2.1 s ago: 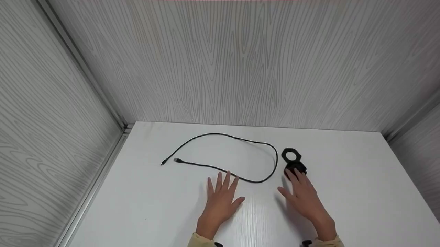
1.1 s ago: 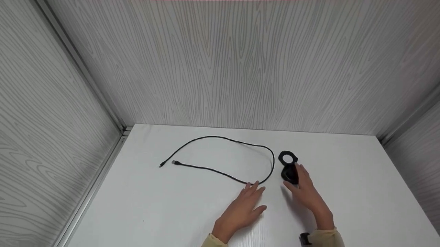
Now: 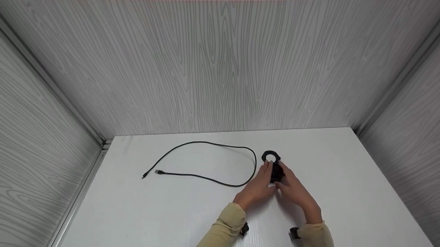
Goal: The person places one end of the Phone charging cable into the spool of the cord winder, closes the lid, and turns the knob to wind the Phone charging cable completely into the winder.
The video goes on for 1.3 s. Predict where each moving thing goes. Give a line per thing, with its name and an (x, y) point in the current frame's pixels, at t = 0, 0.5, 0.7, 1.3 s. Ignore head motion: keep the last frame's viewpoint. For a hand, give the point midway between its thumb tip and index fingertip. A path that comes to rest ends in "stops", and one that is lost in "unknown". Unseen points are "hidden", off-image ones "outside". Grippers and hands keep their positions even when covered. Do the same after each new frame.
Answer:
black cord winder with hinged lid: (274, 167) (275, 174) (272, 178) (256, 200)
left hand: (270, 170) (268, 173) (266, 177) (255, 205)
right hand: (275, 168) (273, 177) (270, 182) (254, 206)

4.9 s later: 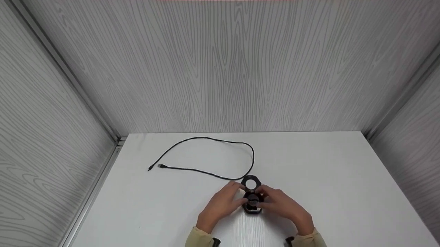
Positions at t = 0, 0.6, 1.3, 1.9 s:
left hand: (243, 190) (216, 174) (217, 167) (216, 169)

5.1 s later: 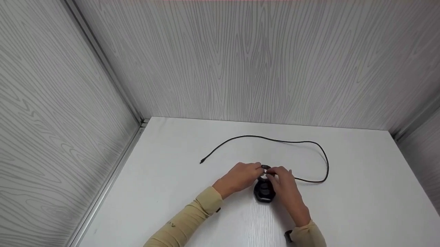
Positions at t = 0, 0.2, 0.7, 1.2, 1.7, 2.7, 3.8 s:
black phone charging cable: (316, 143) (316, 143) (316, 144) (318, 143) (314, 132) (318, 124) (315, 128)
left hand: (256, 169) (253, 170) (210, 151) (204, 146) (205, 150) (219, 147) (230, 147)
right hand: (264, 170) (266, 171) (271, 169) (278, 167) (291, 162) (303, 181) (236, 147)

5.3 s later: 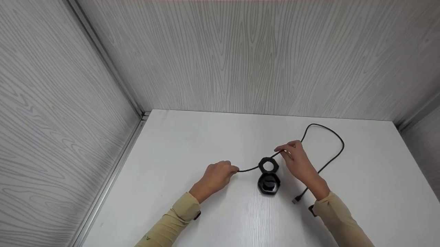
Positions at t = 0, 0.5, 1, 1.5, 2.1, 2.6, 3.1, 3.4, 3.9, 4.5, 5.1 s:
left hand: (234, 169) (247, 174) (248, 174) (248, 173) (248, 171) (248, 173) (248, 174) (248, 175) (248, 177) (260, 175) (267, 178)
right hand: (275, 148) (278, 156) (283, 160) (280, 180) (274, 181) (268, 180) (268, 177) stops

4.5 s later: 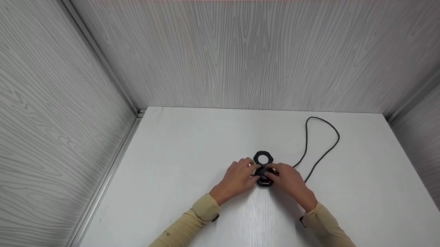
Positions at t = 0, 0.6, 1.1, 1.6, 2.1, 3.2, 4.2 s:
left hand: (256, 168) (262, 170) stops

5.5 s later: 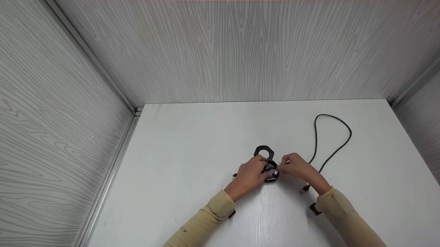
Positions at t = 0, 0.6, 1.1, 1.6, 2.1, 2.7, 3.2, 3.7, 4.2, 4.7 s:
left hand: (266, 166) (267, 166) (266, 167) (266, 166) (259, 159) (251, 170) (249, 173) (246, 169) (256, 169) (257, 165)
right hand: (278, 166) (279, 167) (277, 167) (275, 163) (265, 166) (263, 167) stops

